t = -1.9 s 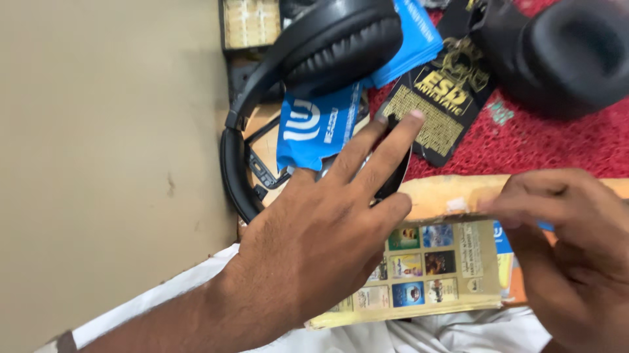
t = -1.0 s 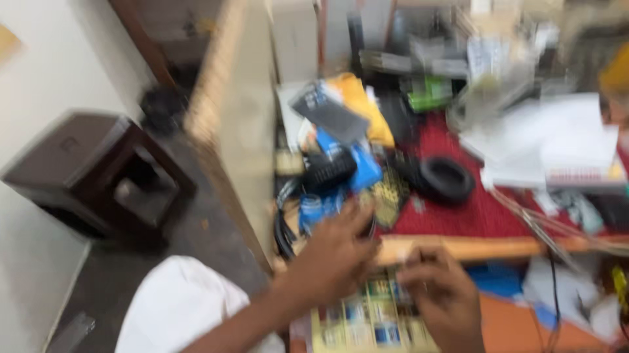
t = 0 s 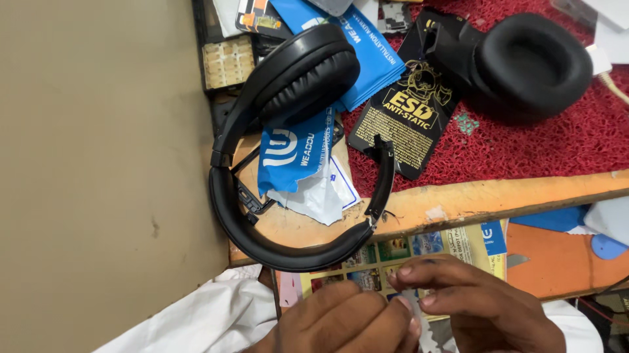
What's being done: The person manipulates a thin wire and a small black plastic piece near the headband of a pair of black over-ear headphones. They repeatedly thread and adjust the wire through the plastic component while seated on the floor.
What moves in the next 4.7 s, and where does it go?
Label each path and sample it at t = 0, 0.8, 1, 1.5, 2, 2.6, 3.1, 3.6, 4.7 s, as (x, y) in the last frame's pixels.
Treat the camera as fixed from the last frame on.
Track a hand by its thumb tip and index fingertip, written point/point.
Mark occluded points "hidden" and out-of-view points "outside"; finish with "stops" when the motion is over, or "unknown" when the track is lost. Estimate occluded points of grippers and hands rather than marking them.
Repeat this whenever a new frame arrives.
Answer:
left hand: (411, 310)/(398, 312) (390, 254)/(380, 220) (393, 257)/(381, 220) (394, 250)/(383, 215) (395, 251)/(386, 214) (396, 252)/(385, 215) (395, 252)/(386, 215) (393, 250)/(385, 208) (393, 250)/(382, 220)
right hand: (468, 327)/(427, 295) (416, 257)/(420, 237) (417, 259)/(418, 236) (406, 248)/(408, 219) (418, 251)/(420, 230) (422, 255)/(423, 232) (423, 247)/(423, 229) (422, 246)/(422, 228) (425, 274)/(425, 241)

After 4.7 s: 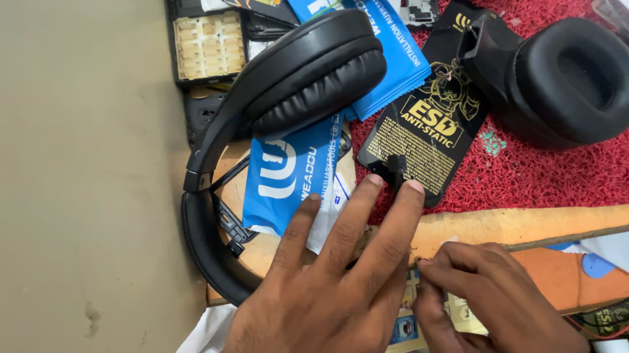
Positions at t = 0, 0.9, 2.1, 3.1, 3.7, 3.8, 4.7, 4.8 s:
black headphones with one ear cup: (261, 91) (261, 92) (246, 88) stops
left hand: (401, 286)/(388, 247) (405, 291)/(391, 251) (389, 282)/(386, 246) (395, 285)/(386, 251) (394, 279)/(388, 251) (396, 280)/(390, 251) (397, 277)/(390, 250) (399, 274)/(392, 247)
right hand: (423, 297)/(428, 265) (425, 297)/(432, 262) (388, 316)/(389, 270) (403, 317)/(414, 257) (424, 322)/(417, 265) (412, 329)/(418, 266) (418, 289)/(425, 277) (414, 283)/(421, 270)

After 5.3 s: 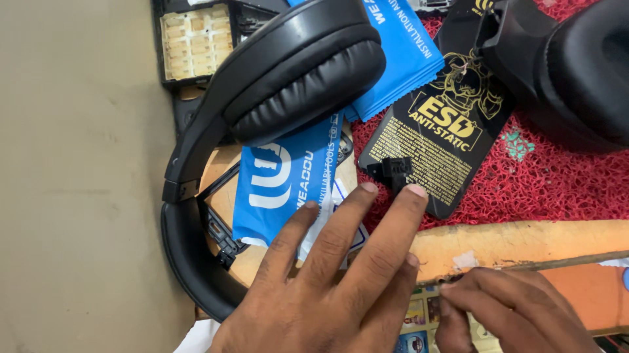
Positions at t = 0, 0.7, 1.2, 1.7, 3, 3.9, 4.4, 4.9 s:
black headphones with one ear cup: (243, 90) (242, 90) (243, 91) (241, 90) (198, 88) (217, 87) (217, 88) (222, 88)
left hand: (410, 291)/(399, 262) (408, 289)/(398, 259) (410, 287)/(399, 257) (403, 287)/(396, 260) (428, 326)/(417, 287) (412, 290)/(413, 272) (416, 291)/(414, 280) (417, 292)/(419, 281)
right hand: (440, 302)/(444, 288) (434, 304)/(442, 290) (443, 313)/(450, 295) (465, 279)/(485, 242) (439, 294)/(465, 244) (432, 264)/(457, 238) (423, 273)/(441, 247) (424, 278)/(440, 257)

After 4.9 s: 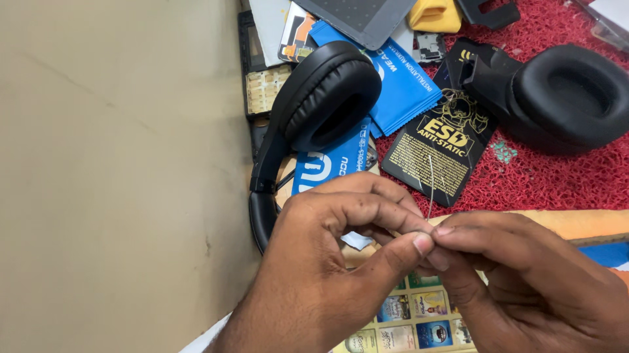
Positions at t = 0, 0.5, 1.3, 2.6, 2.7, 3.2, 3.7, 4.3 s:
left hand: (426, 243)/(428, 240) (429, 245)/(428, 241) (423, 253)/(424, 240) (424, 285)/(415, 262) (429, 290)/(420, 267) (424, 286)/(418, 272) (418, 280)/(412, 270) (430, 277)/(420, 261)
right hand: (435, 248)/(445, 227) (437, 250)/(451, 222) (439, 261)/(444, 245) (447, 265)/(434, 269) (449, 265)/(433, 270) (448, 268)/(433, 281) (443, 277)/(431, 273) (450, 282)/(454, 265)

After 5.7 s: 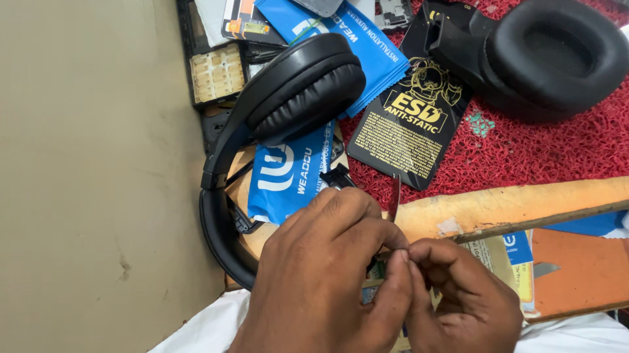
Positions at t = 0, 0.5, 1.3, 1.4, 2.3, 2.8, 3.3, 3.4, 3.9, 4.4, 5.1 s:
detached black ear cup: (541, 59) (541, 59) (541, 59) (541, 59) (541, 59) (541, 59) (541, 59) (541, 59) (532, 56) (558, 178) (511, 240)
left hand: (401, 262)/(390, 251) (398, 263)/(390, 249) (398, 258)/(391, 245) (398, 258)/(392, 245) (394, 267)/(397, 247) (387, 263)/(401, 242) outside/(362, 351) outside/(360, 344) (378, 341)/(372, 327) (444, 325)/(422, 271) (612, 319)/outside
right hand: (404, 263)/(409, 251) (428, 267)/(437, 247) (434, 262)/(435, 244) (430, 261)/(433, 243) (431, 259)/(429, 240) (501, 265)/(511, 236) (552, 335)/(589, 283) (558, 340)/(607, 278) (469, 124)/(509, 0) (521, 234)/(562, 173) (457, 233)/(521, 174)

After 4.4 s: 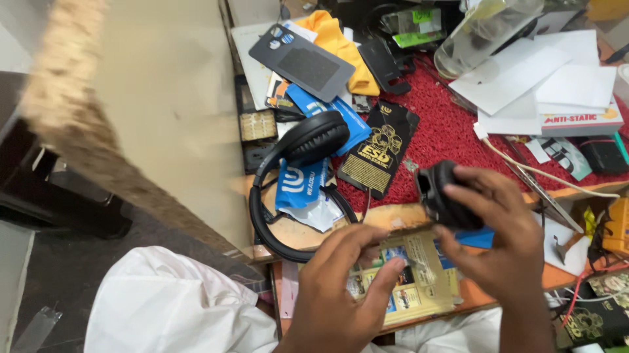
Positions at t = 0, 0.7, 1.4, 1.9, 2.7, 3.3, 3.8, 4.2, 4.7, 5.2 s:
detached black ear cup: (452, 194) (431, 226) (406, 181) (393, 157) (421, 167) (405, 171) (402, 184) (406, 164) (418, 150) (398, 151)
left hand: (396, 267)/(382, 236) (458, 227)/(456, 210) (488, 139)/(517, 132) (434, 210)/(440, 202) (420, 202)/(452, 178) (396, 205)/(399, 146) (399, 225)/(406, 155) (392, 203)/(402, 135) (432, 184)/(437, 163) (459, 177)/(454, 174)
right hand: (437, 227)/(449, 186) (405, 236)/(436, 196) (387, 115)/(399, 98) (439, 222)/(440, 206) (460, 224)/(463, 207) (453, 214)/(464, 191) (443, 210)/(446, 211) (436, 199)/(440, 198) (445, 210)/(445, 208) (443, 210)/(447, 209)

